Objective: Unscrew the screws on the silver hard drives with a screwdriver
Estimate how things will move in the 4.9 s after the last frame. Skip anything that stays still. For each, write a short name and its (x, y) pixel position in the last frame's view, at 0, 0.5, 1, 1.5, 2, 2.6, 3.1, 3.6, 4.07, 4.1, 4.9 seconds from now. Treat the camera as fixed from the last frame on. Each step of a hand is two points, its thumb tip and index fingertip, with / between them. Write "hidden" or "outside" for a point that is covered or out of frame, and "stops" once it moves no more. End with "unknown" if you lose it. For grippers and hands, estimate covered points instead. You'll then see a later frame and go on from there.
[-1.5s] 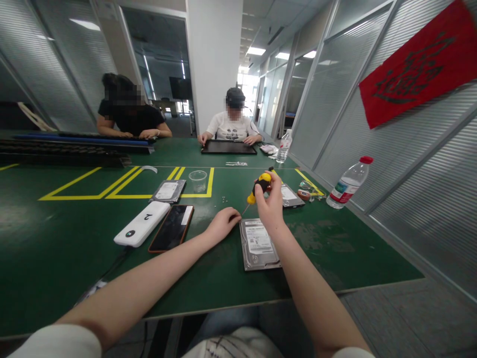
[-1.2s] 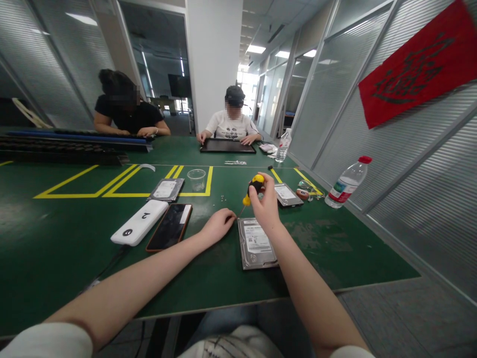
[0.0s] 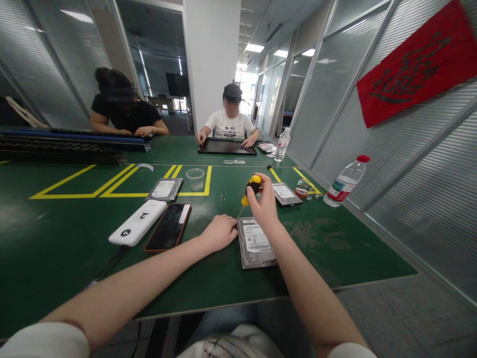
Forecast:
left hand: (235, 229)/(236, 234) (237, 218)/(239, 218) (237, 218)/(237, 221) (234, 214)/(235, 216) (237, 217)/(238, 219) (237, 216)/(238, 219) (232, 213)/(235, 216) (229, 219)/(234, 218) (229, 218)/(235, 218) (229, 219)/(235, 218) (259, 267)/(265, 260)
right hand: (249, 188)/(253, 174) (253, 186)/(258, 173) (256, 185)/(263, 172) (256, 185)/(264, 173) (255, 185)/(262, 173) (254, 185)/(261, 173) (248, 188)/(254, 175) (247, 188)/(253, 176) (245, 189)/(253, 176) (245, 189)/(253, 176) (246, 188)/(257, 179)

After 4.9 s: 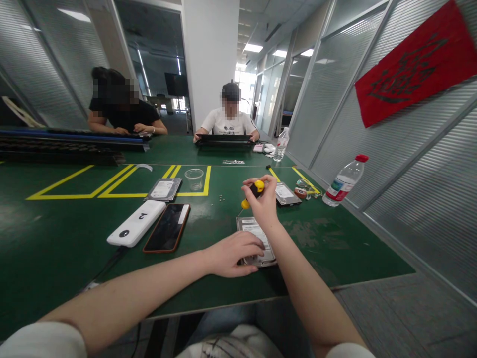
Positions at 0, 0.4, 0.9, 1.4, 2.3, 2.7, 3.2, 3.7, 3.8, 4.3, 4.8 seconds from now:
right hand: (245, 188)/(256, 179) (251, 186)/(248, 174) (252, 186)/(251, 174) (243, 187)/(253, 183) (254, 181)/(245, 180) (254, 181)/(247, 178) (250, 182)/(249, 180) (250, 182)/(252, 182) (256, 180)/(248, 180) (255, 180)/(248, 182) (249, 182)/(252, 183)

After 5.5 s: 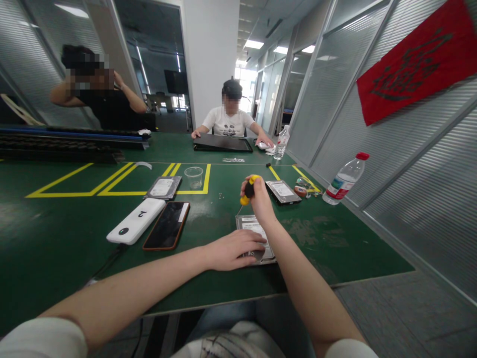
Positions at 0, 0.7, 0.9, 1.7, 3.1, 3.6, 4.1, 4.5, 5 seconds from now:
yellow and black screwdriver: (248, 192) (247, 192) (245, 193) (249, 193) (275, 191) stops
right hand: (256, 177)/(247, 180) (257, 177)/(245, 178) (244, 183)/(248, 182) (252, 179)/(249, 182) (287, 177)/(280, 180) (287, 177)/(280, 180) unknown

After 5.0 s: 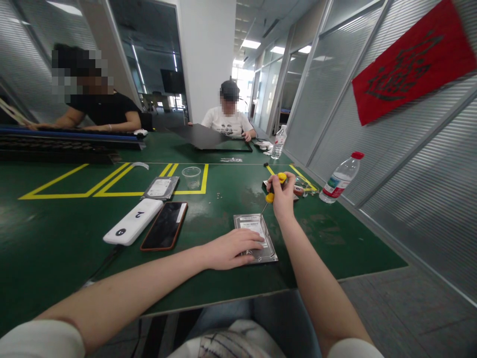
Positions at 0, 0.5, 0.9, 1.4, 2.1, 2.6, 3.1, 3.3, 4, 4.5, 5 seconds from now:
right hand: (276, 176)/(280, 176) (273, 177)/(279, 177) (277, 177)/(275, 175) (279, 176)/(270, 174) (277, 177)/(275, 178) (281, 176)/(274, 174) (278, 177)/(273, 168) (279, 176)/(273, 168) (275, 177)/(282, 174) (285, 176)/(279, 174) (281, 175)/(283, 176)

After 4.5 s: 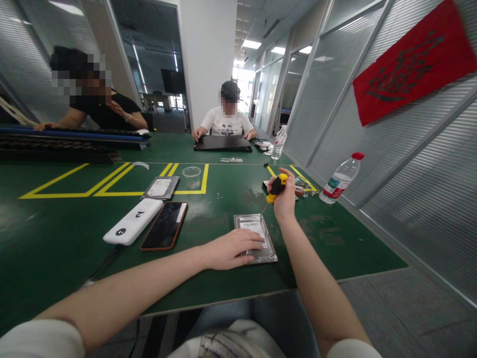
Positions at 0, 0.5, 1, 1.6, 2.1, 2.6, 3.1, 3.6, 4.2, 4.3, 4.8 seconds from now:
right hand: (285, 177)/(280, 174) (282, 175)/(284, 177) (277, 177)/(278, 177) (275, 177)/(279, 175) (273, 178)/(277, 178) (274, 177)/(280, 178) (276, 177)/(277, 176) (275, 177)/(273, 177) stops

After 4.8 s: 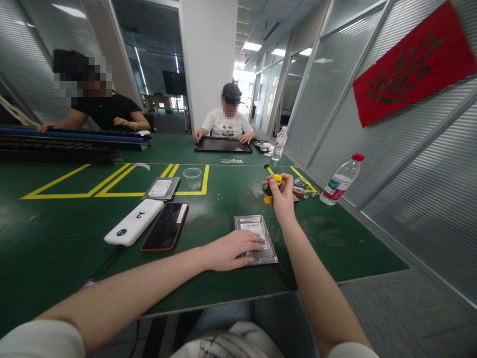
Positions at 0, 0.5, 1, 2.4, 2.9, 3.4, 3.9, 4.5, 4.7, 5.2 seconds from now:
silver hard drive: (255, 240) (255, 239) (255, 239) (248, 222) stops
left hand: (256, 261)/(266, 254) (256, 261)/(266, 255) (252, 275)/(267, 254) (245, 244)/(258, 233) stops
right hand: (272, 179)/(277, 179) (275, 178)/(276, 178) (271, 179)/(273, 177) (281, 177)/(279, 178) (280, 177)/(275, 174) (281, 177)/(273, 178) (279, 178)/(275, 179) (283, 177)/(275, 179) (291, 177)/(279, 175) (293, 178)/(278, 176)

